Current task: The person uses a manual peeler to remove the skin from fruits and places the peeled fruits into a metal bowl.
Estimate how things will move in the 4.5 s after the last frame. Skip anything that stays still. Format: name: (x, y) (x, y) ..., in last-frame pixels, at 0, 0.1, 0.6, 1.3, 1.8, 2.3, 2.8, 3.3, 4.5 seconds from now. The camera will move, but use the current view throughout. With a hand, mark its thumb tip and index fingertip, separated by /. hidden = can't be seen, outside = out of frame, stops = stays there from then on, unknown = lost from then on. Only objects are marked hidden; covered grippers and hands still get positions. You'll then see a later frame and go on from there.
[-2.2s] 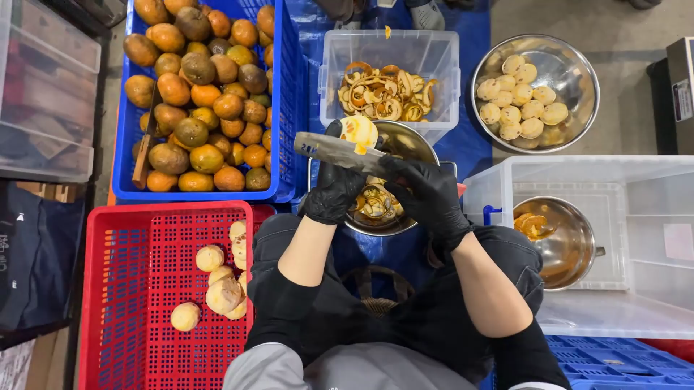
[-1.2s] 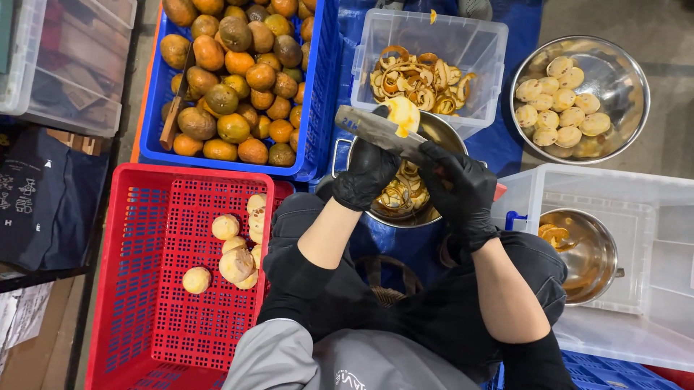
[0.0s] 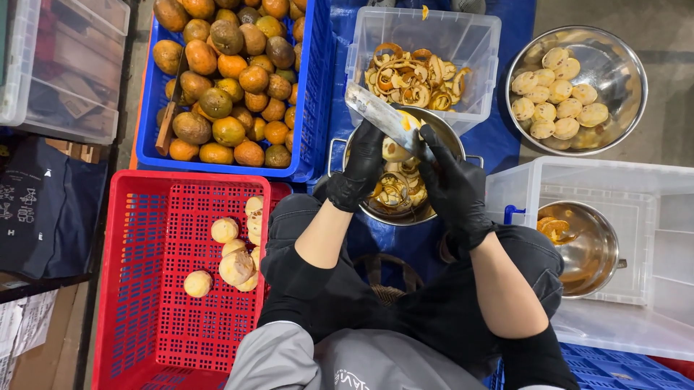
large steel knife: (384, 117) (384, 115) (376, 126) (364, 142) (367, 142) (386, 127) (379, 138) (374, 133) (404, 118)
pale peeled orange: (398, 135) (395, 132) (367, 157) (373, 126) (383, 129) (400, 169) (385, 121) (395, 136) (226, 213)
left hand: (386, 111)/(388, 102) (395, 115)/(387, 99) (367, 133)/(384, 112) (360, 103)/(385, 101) (360, 110)/(379, 108) (415, 179)/(410, 142) (372, 118)/(390, 108) (375, 127)/(387, 118) (239, 186)/(229, 187)
right hand: (424, 164)/(425, 138) (423, 159)/(424, 137) (459, 136)/(456, 111) (409, 173)/(409, 154) (414, 174)/(415, 156) (424, 173)/(427, 144) (422, 172)/(429, 152) (421, 169)/(427, 147) (428, 163)/(426, 143)

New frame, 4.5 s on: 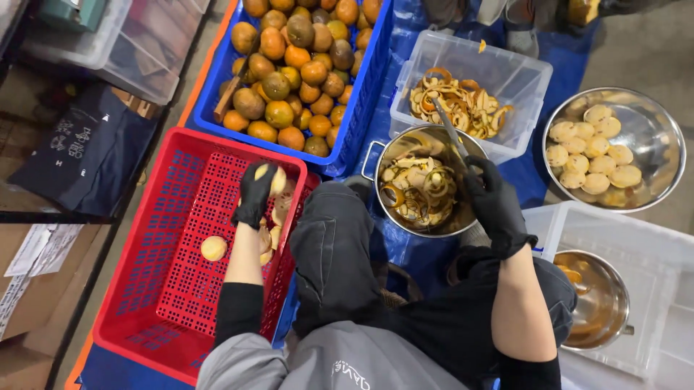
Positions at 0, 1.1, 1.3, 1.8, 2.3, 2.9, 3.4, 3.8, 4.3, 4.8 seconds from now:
large steel knife: (450, 132) (460, 142) (480, 156) (509, 95) (438, 126) (423, 132) (429, 132) (434, 125) (444, 120) (478, 107)
pale peeled orange: (271, 179) hidden hidden (271, 214) stops
greenish-brown orange: (275, 86) (285, 84) (291, 82) (462, 109) (447, 121) (436, 117) (435, 117) (439, 133) (436, 131) (445, 131)
left hand: (277, 165)/(267, 164) (287, 99)/(280, 76) (309, 77)/(286, 73) (445, 83)/(461, 87) (433, 99)/(451, 108) (421, 104)/(441, 105) (415, 103)/(436, 99) (409, 101)/(425, 102) (421, 103)/(444, 103) (431, 104)/(450, 107)
right hand: (464, 178)/(465, 160) (472, 190)/(480, 153) (476, 181)/(484, 153) (510, 163)/(512, 151) (466, 179)/(470, 160) (461, 178)/(462, 161) (470, 177)/(471, 160) (472, 178)/(475, 160) (475, 172)/(485, 147) (494, 160)/(492, 136)

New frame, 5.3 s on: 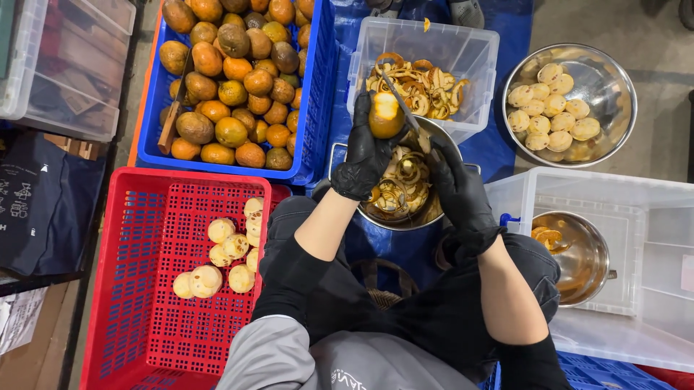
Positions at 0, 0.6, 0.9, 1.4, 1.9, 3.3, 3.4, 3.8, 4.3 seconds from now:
large steel knife: (401, 104) (376, 113) (385, 115) (399, 109) (395, 114) (406, 120) (407, 117) (400, 120) (417, 106)
greenish-brown orange: (386, 115) (393, 117) (387, 119) (388, 118) (392, 118) (396, 115) (391, 106) (402, 123) (399, 126)
left hand: (367, 92)/(381, 92) (359, 95)/(371, 91) (369, 97)/(383, 95) (375, 98)/(390, 93) (376, 103)/(396, 99) (391, 120)/(394, 89) (383, 111)/(391, 95) (378, 108)/(405, 104) (382, 102)/(409, 109)
right hand: (436, 159)/(428, 134) (415, 164)/(414, 145) (425, 168)/(424, 146) (436, 167)/(438, 142) (439, 165)/(440, 145) (451, 166)/(453, 147) (450, 167)/(453, 149) (440, 164)/(443, 144) (455, 157)/(448, 148)

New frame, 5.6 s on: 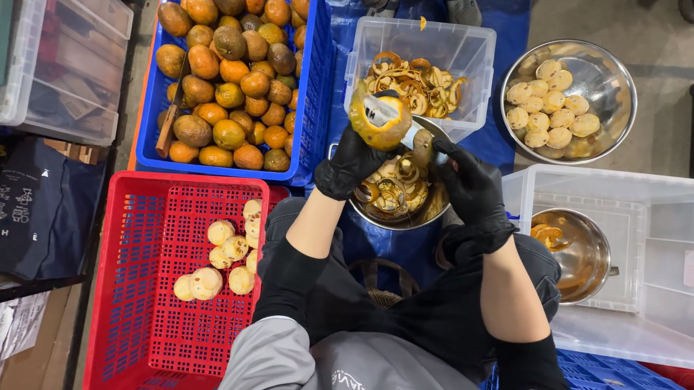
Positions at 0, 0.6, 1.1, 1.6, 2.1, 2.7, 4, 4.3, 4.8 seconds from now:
left hand: (363, 104)/(387, 100) (359, 115)/(381, 99) (361, 113)/(383, 99) (358, 107)/(377, 95) (367, 105)/(385, 95) (370, 110)/(386, 101) (390, 131)/(380, 111) (376, 124)/(374, 108) (369, 106)/(378, 103)

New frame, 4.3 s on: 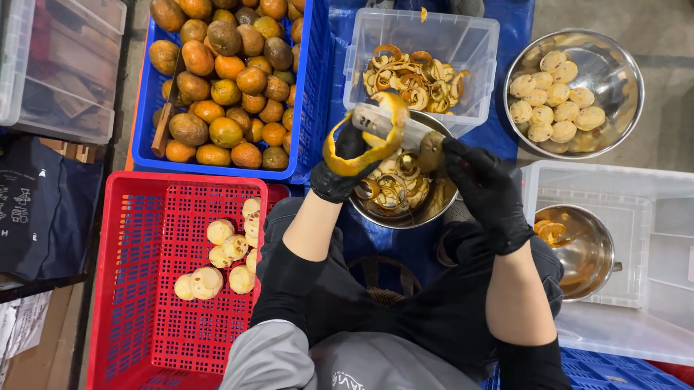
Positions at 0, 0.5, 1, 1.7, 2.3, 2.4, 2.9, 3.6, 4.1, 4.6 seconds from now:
large steel knife: (395, 128) (393, 126) (398, 127) (390, 130) (387, 133) (390, 137) (385, 116) (493, 41) (422, 100) (438, 95)
greenish-brown orange: (384, 118) (385, 109) (393, 126) (396, 121) (390, 115) (385, 116) (408, 139) (417, 193) (404, 131) (392, 123)
left hand: (376, 124)/(373, 108) (368, 106)/(378, 103) (352, 95)/(370, 104) (369, 117)/(379, 119) (388, 110)/(395, 103) (388, 116)/(392, 104) (412, 146)/(399, 103) (439, 174)/(453, 156) (395, 103)/(415, 105) (382, 98)/(402, 108)
right hand: (446, 163)/(449, 144) (446, 165)/(446, 147) (446, 163)/(449, 145) (443, 165)/(447, 147) (439, 165)/(442, 150) (442, 169)/(447, 155) (430, 161)/(436, 133) (498, 107)/(504, 87) (447, 148)/(439, 121) (457, 144)/(445, 127)

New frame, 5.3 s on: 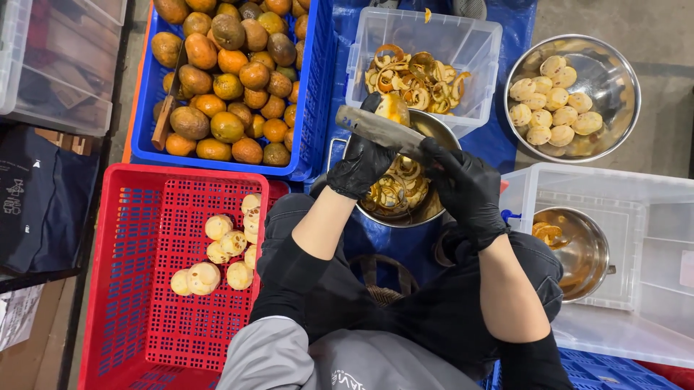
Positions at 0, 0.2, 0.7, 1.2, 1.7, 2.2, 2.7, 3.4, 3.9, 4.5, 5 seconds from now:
large steel knife: (382, 130) (373, 129) (387, 122) (378, 129) (377, 129) (385, 130) (383, 132) (390, 139) (397, 132) (395, 137) (387, 130)
greenish-brown orange: (390, 115) (402, 122) (391, 115) (403, 115) (403, 115) (403, 116) (398, 117) (394, 115) (402, 124) (393, 115) (403, 123)
left hand: (380, 89)/(396, 95) (392, 89)/(405, 92) (388, 92)/(394, 84) (388, 105)/(386, 86) (394, 115)/(387, 88) (371, 122)/(375, 98) (361, 135)/(347, 128) (368, 108)/(379, 80) (388, 110)/(394, 87) (356, 133)/(351, 124) (343, 127)/(326, 125)
right hand: (433, 166)/(428, 149) (426, 162)/(419, 144) (440, 159)/(439, 144) (436, 158)/(431, 144) (441, 158)/(435, 144) (443, 160)/(439, 145) (441, 161)/(437, 145) (454, 163)/(449, 147) (443, 164)/(442, 144) (447, 164)/(448, 147) (438, 164)/(438, 148)

